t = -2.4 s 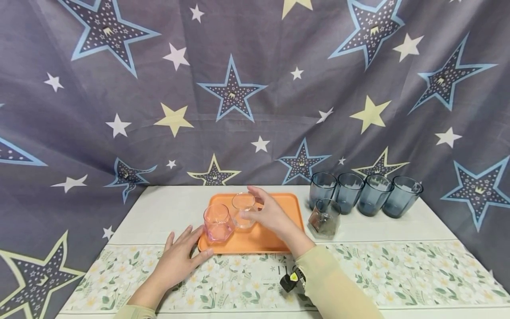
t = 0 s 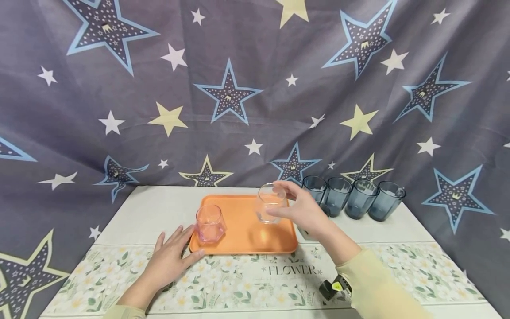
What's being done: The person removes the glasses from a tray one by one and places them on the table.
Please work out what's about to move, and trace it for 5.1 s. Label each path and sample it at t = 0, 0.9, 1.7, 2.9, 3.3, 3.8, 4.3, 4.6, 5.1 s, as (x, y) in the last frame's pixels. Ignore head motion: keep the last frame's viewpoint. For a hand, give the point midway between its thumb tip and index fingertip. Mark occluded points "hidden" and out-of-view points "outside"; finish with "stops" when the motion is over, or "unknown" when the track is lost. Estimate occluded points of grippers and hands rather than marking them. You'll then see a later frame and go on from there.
clear glass: (271, 204) (307, 199) (343, 196) (355, 210) (349, 216) (346, 218) stops
right hand: (264, 195) (301, 190) (339, 185) (349, 201) (347, 207) (344, 208) stops

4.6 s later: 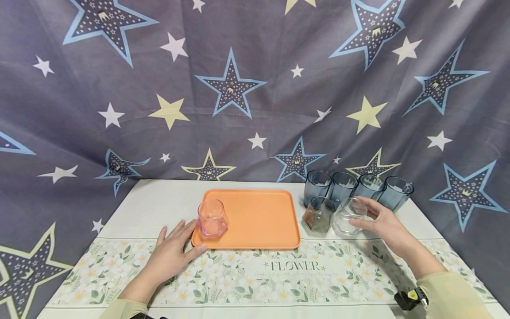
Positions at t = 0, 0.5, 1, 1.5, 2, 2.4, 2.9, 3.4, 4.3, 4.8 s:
right hand: (345, 206) (347, 207) (347, 207) (350, 201) (338, 187) (311, 186) (272, 192) (240, 197) (210, 208) (207, 210)

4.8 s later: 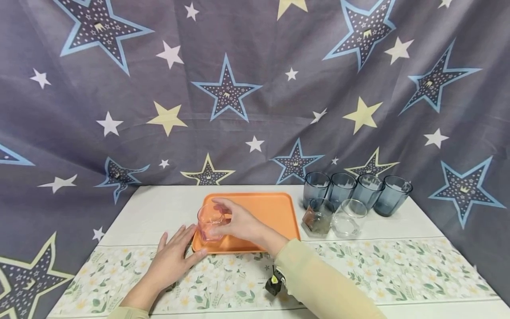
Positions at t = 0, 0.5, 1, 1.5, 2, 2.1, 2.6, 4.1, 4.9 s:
pink glass: (211, 222) (212, 222) (221, 219) (245, 210) (279, 201) (287, 199) (324, 193) (394, 200) (389, 214)
right hand: (206, 214) (205, 215) (214, 212) (237, 204) (274, 194) (282, 192) (320, 185) (390, 192) (381, 207)

